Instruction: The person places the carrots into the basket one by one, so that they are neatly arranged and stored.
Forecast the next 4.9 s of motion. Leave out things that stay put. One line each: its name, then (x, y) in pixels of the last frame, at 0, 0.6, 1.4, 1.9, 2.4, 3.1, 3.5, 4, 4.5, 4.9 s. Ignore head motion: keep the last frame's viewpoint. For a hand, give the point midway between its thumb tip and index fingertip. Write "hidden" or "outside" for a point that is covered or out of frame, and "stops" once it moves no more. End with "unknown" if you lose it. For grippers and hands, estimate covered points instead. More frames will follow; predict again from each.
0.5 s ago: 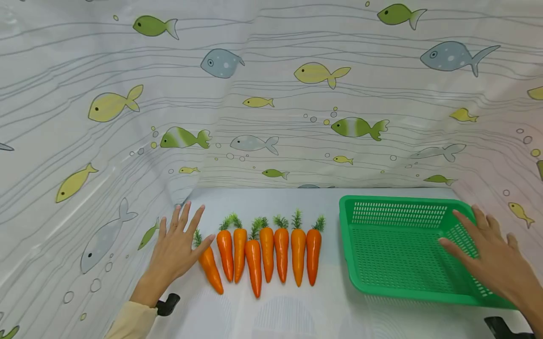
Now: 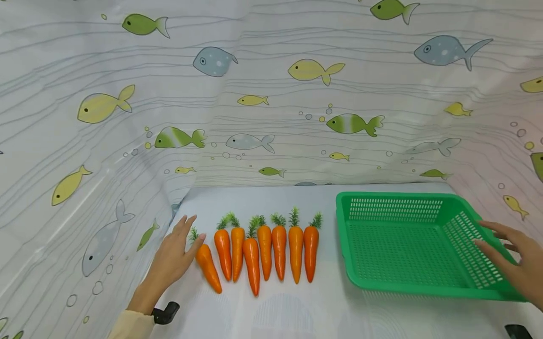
left hand: (193, 227) (191, 236) (193, 242) (197, 244) (199, 245) stops
right hand: (477, 231) (503, 246) (497, 257) (499, 257) (497, 252) (489, 247) (488, 246) (488, 246) (490, 253) (490, 252)

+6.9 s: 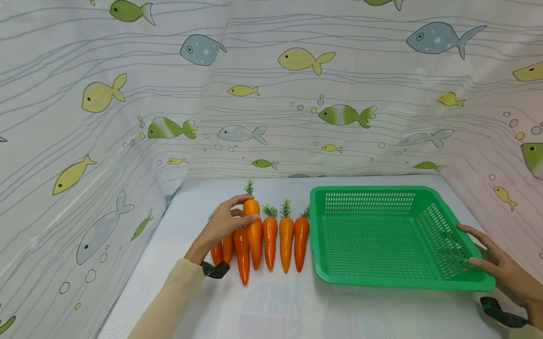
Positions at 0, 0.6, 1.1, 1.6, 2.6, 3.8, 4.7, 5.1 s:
orange toy carrot: (253, 227) (309, 218) (348, 215) (369, 224) (402, 241) (412, 248) stops
left hand: (250, 208) (309, 199) (350, 198) (371, 208) (404, 226) (408, 228) (356, 198) (321, 196)

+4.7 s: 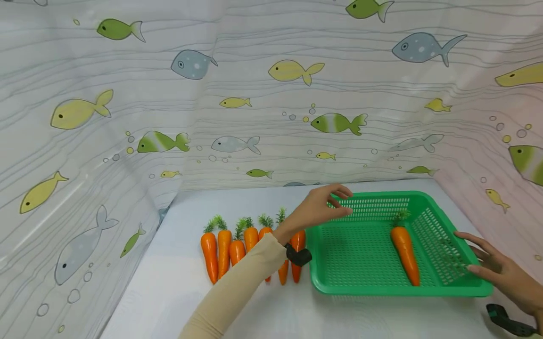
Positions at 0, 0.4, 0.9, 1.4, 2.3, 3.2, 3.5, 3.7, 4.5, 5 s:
orange toy carrot: (210, 256) (210, 256) (210, 256) (210, 256) (206, 258) (205, 256) (203, 251) (201, 250) (214, 239) (227, 233)
left hand: (349, 205) (314, 203) (266, 208) (228, 222) (205, 240) (203, 239) (200, 234) (198, 233) (211, 223) (225, 217)

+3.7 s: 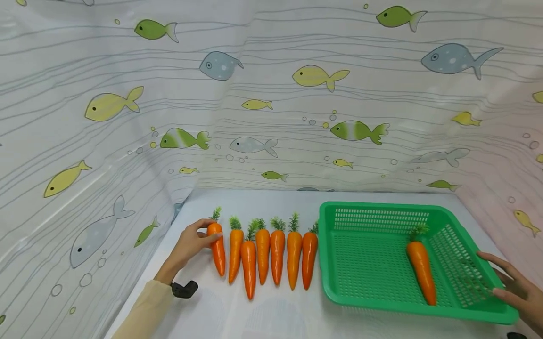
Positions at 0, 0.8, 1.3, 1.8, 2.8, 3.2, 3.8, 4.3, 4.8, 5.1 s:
orange toy carrot: (217, 247) (231, 237) (244, 233) (261, 230) (305, 230) (327, 232) (356, 234) (375, 239) (393, 249) (400, 254)
left hand: (213, 230) (226, 221) (240, 216) (257, 212) (302, 210) (325, 211) (357, 215) (376, 220) (395, 231) (402, 236)

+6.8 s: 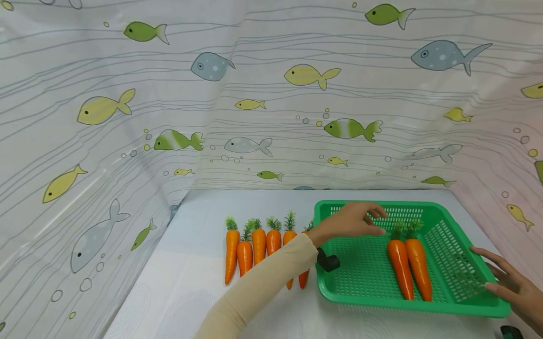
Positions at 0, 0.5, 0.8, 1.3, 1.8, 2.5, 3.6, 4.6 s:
left hand: (383, 228) (350, 217) (332, 210) (302, 211) (267, 218) (232, 228) (227, 239) (230, 226)

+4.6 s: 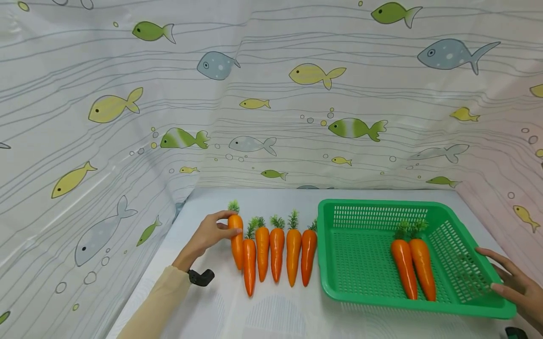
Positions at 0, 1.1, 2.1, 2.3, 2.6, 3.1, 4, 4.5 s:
orange toy carrot: (237, 241) (261, 233) (296, 223) (304, 224) (315, 227) (339, 231) (364, 239) (379, 245)
left hand: (233, 224) (258, 215) (293, 207) (302, 207) (315, 209) (338, 212) (366, 222) (380, 229)

